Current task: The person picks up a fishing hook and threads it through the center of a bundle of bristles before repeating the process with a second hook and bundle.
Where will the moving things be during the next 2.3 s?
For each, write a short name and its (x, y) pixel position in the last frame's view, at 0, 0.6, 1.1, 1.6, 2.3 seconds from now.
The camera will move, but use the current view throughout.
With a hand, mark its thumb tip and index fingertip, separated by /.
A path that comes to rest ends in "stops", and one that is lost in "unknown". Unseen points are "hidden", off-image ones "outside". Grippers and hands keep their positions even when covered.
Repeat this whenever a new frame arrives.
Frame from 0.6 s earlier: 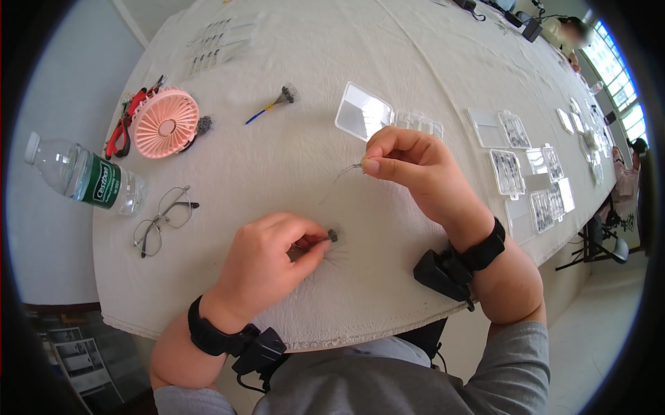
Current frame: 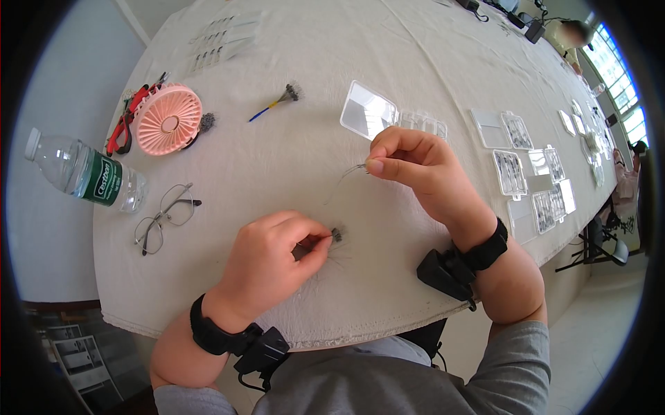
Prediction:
small bunch of fishing hooks with thin lines: (359, 166) (360, 165) (360, 166) (358, 171) (344, 194)
right hand: (371, 166)/(372, 163) (372, 165)/(373, 162) (371, 167)/(371, 164) (368, 170)/(369, 167) (356, 192)/(356, 187)

